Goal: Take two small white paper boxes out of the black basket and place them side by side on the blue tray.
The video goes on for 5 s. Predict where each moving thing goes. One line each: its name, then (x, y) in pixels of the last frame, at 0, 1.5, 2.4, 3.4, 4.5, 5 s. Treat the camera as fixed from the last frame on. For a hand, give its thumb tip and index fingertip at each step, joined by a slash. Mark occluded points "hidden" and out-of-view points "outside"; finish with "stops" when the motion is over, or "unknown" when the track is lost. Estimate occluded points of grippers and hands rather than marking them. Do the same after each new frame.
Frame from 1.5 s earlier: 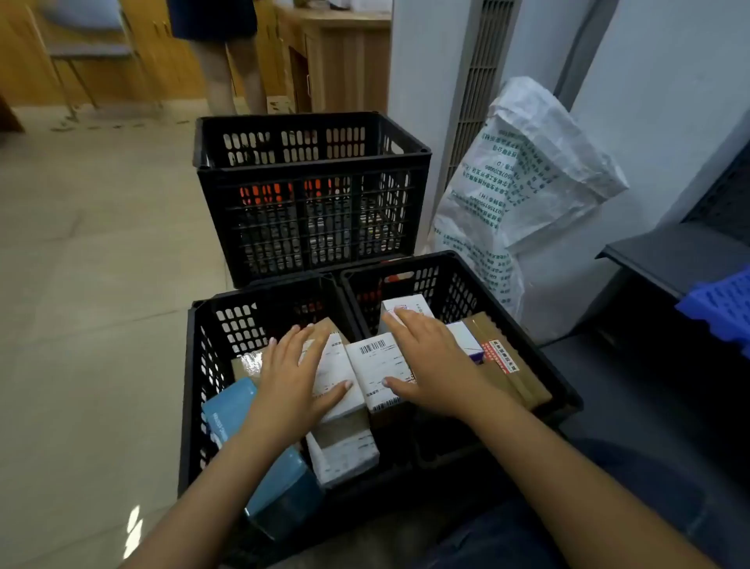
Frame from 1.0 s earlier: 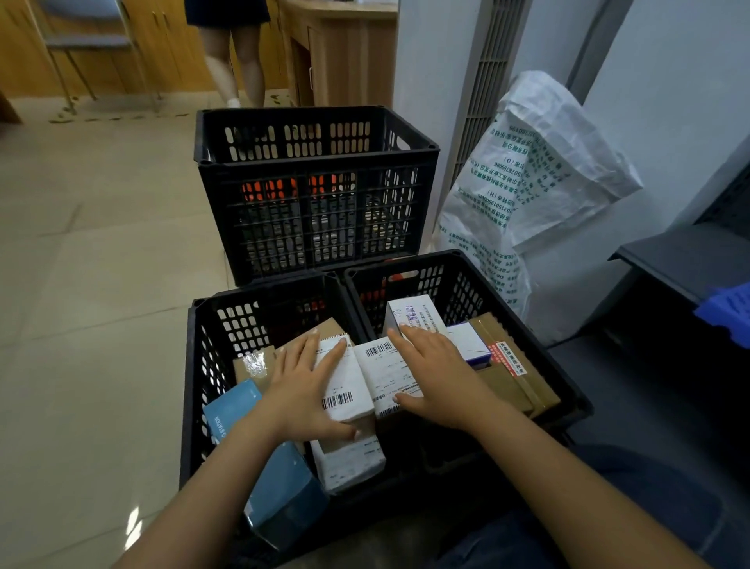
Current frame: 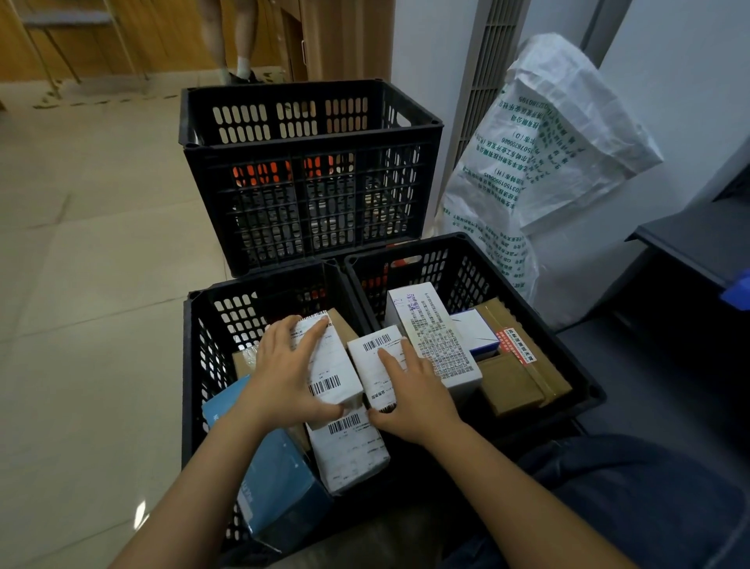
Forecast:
small cardboard box with white label: (326, 366) outside outside outside outside outside
small cardboard box with white label: (381, 368) outside outside outside stops
left hand: (346, 409)/(323, 315) outside outside outside outside outside
right hand: (368, 407)/(382, 343) outside outside outside outside outside

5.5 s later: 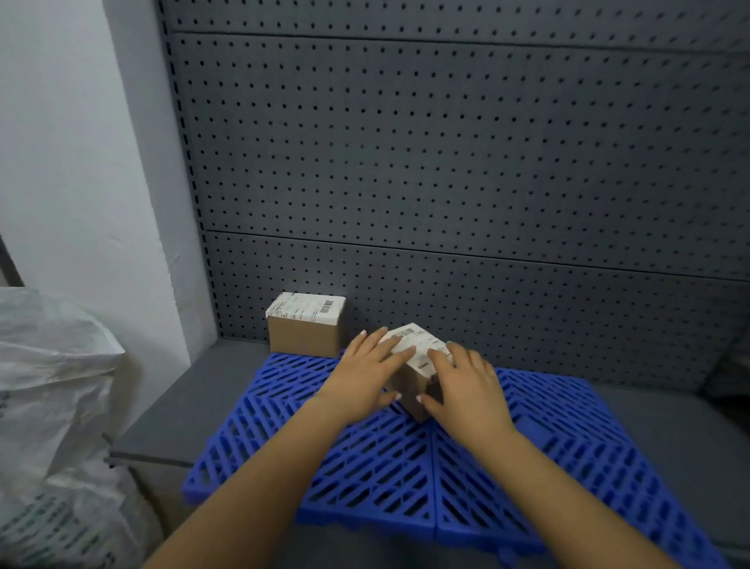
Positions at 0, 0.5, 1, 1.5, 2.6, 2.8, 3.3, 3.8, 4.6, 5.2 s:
small cardboard box with white label: (417, 366) (398, 342) (382, 333) (375, 332) (374, 340) (374, 340) (374, 340) (374, 330) (371, 340) (377, 337)
left hand: (400, 387)/(414, 341) (379, 369)/(391, 325) (357, 348)/(348, 305) (352, 350)/(346, 308) (309, 438)/(302, 372) (308, 451)/(300, 379) (352, 392)/(349, 338) (367, 372)/(362, 328) (357, 388)/(347, 346) (346, 360)/(338, 307)
right hand: (416, 389)/(428, 350) (409, 364)/(406, 333) (389, 349)/(381, 313) (382, 350)/(374, 316) (338, 430)/(332, 374) (339, 441)/(333, 380) (385, 389)/(383, 346) (391, 363)/(392, 325) (392, 348)/(391, 318) (388, 354)/(378, 309)

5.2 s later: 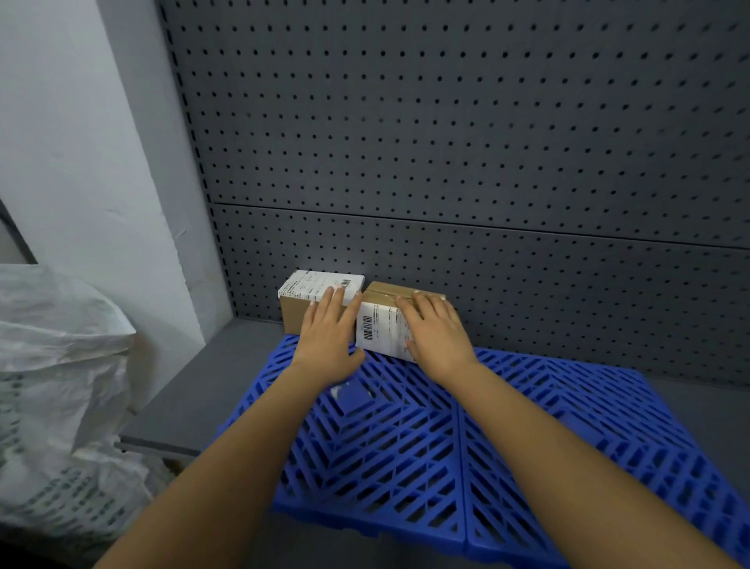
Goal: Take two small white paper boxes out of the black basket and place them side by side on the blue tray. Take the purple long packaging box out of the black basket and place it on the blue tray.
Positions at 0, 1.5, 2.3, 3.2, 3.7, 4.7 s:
left hand: (365, 345)/(356, 287) (301, 446)/(299, 367) outside outside outside outside
right hand: (411, 339)/(400, 290) (345, 416)/(337, 353) outside outside outside outside

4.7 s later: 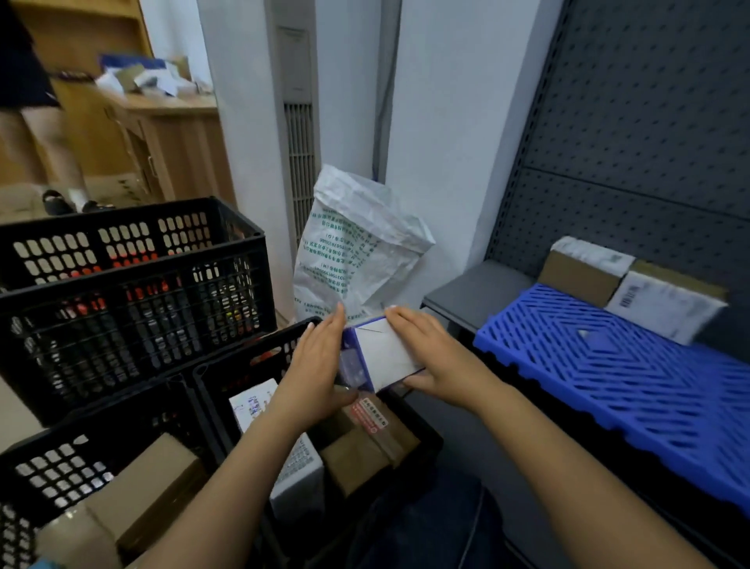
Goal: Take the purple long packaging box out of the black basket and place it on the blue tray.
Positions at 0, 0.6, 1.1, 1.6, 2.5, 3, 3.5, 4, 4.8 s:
long purple mosquito lamp box: (375, 355) (462, 330) (605, 328) outside outside outside outside stops
left hand: (367, 395)/(343, 306) (489, 379)/(494, 280) (609, 375)/(653, 273) outside outside outside outside stops
right hand: (399, 378)/(389, 308) (519, 377)/(533, 288) (698, 401)/(735, 295) outside outside outside outside outside outside

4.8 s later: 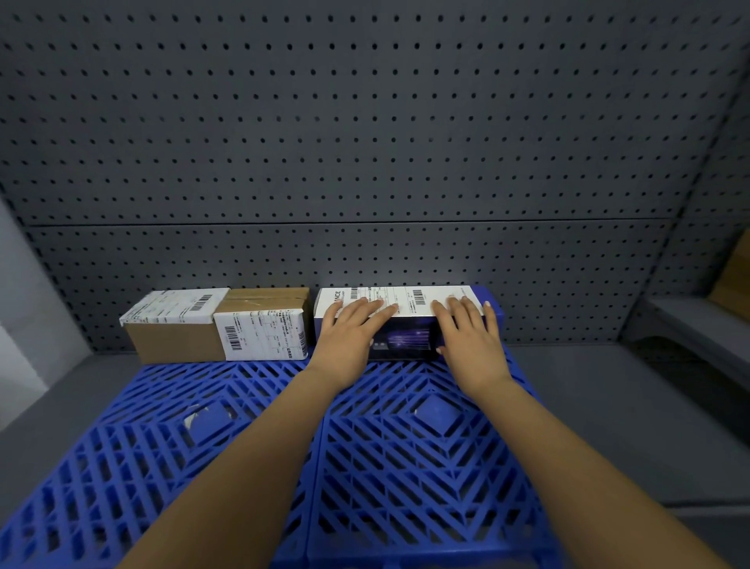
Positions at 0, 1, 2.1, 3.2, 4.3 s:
long purple mosquito lamp box: (407, 321) (423, 320) stops
left hand: (361, 332)/(390, 297) (383, 329)/(405, 296) (207, 336)/(198, 289) (221, 330)/(213, 293) (302, 338)/(300, 297)
right hand: (444, 341)/(439, 297) (464, 348)/(454, 294) (299, 339)/(270, 293) (293, 337)/(263, 293) (373, 337)/(366, 292)

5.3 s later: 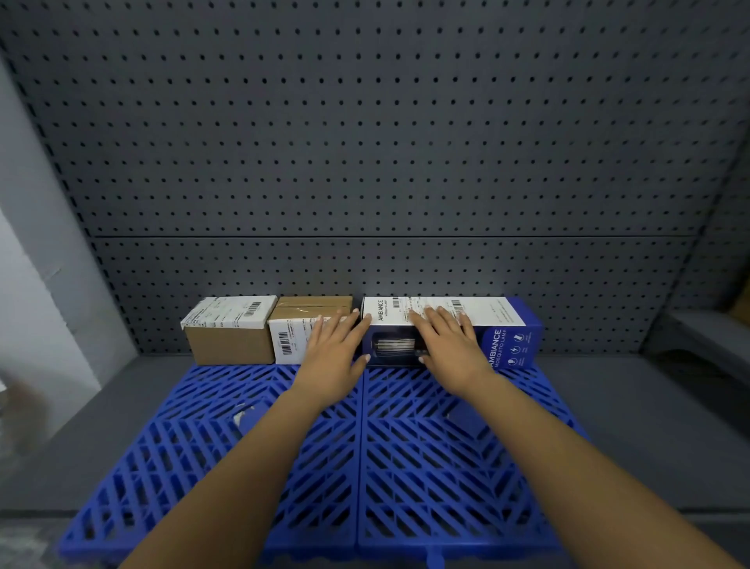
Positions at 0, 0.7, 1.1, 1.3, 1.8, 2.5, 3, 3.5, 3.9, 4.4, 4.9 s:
long purple mosquito lamp box: (450, 331) (450, 331) (449, 331) (451, 331) (457, 331) (455, 345) (450, 333) (451, 333) (450, 333) (453, 334) (458, 352)
left hand: (367, 347)/(366, 308) (352, 366)/(360, 321) (357, 365)/(359, 318) (373, 355)/(373, 310) (409, 348)/(393, 303) (400, 361)/(410, 308) (387, 358)/(411, 308) (390, 352)/(412, 307) (397, 349)/(412, 306) (399, 347)/(415, 305) (330, 406)/(325, 345)
right hand: (422, 346)/(414, 304) (435, 354)/(427, 306) (436, 352)/(427, 306) (441, 352)/(435, 306) (452, 365)/(438, 328) (451, 358)/(442, 308) (448, 343)/(438, 299) (448, 342)/(438, 297) (449, 342)/(442, 298) (451, 344)/(445, 299) (358, 401)/(351, 343)

